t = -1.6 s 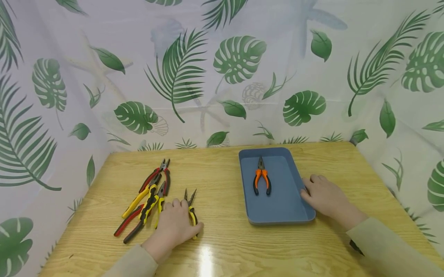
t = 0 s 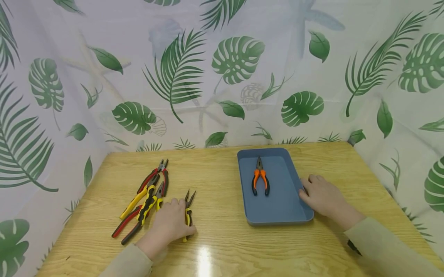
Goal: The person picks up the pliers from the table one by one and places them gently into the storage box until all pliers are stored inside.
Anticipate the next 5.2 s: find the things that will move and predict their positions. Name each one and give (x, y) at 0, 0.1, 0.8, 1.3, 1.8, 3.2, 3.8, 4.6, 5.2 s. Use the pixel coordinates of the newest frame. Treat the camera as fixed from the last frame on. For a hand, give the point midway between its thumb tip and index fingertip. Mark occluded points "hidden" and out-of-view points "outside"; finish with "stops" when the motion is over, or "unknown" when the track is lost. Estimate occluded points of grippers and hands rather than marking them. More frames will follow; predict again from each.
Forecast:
yellow and black needle-nose pliers: (187, 211) (187, 211) (188, 211) (189, 208) (193, 199) (219, 181) (232, 177) (251, 179) (261, 182)
left hand: (198, 209) (199, 210) (198, 211) (199, 209) (204, 199) (228, 181) (240, 178) (255, 183) (264, 182)

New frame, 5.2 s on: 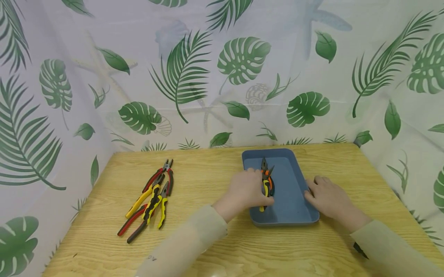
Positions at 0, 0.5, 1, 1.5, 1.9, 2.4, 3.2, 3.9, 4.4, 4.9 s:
yellow and black needle-nose pliers: (266, 183) (271, 184) (274, 190) (274, 192) (273, 193) (273, 195) (273, 195) (269, 196) stops
left hand: (269, 183) (275, 184) (278, 194) (278, 194) (277, 191) (279, 201) (278, 201) (274, 192) (264, 190) (257, 191)

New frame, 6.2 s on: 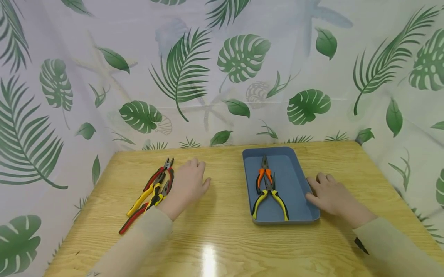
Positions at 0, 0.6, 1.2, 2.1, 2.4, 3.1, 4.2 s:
left hand: (214, 171) (204, 167) (193, 167) (180, 173) (177, 176) (171, 187) (169, 194)

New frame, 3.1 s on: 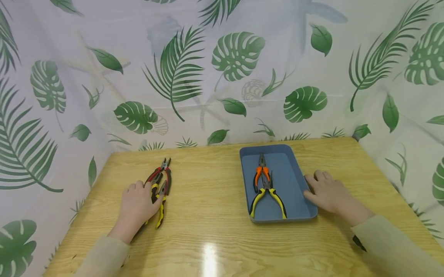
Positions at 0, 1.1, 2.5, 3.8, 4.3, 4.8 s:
left hand: (168, 187) (166, 195) (162, 198) (159, 193) (159, 195) (160, 197)

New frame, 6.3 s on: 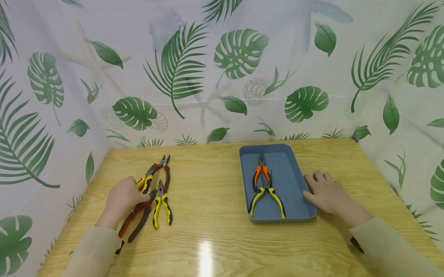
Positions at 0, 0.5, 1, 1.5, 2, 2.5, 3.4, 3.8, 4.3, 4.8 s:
yellow combination pliers: (144, 184) (148, 179) (156, 173) (167, 167) (183, 166) (204, 162) (235, 164) (250, 168) (268, 176) (269, 178)
left hand: (157, 191) (162, 185) (168, 176) (178, 169) (194, 168) (211, 166) (239, 168) (251, 170) (267, 179) (269, 180)

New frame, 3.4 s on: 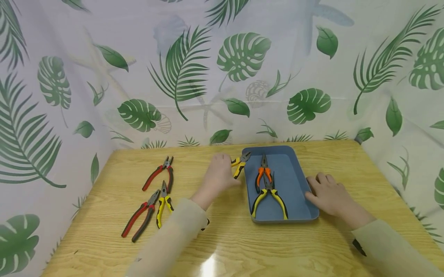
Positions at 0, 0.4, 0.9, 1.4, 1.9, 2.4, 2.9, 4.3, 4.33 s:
yellow combination pliers: (237, 165) (252, 169) (271, 177) (272, 179) (264, 171) stops
left hand: (241, 170) (253, 171) (270, 180) (272, 181) (266, 175) stops

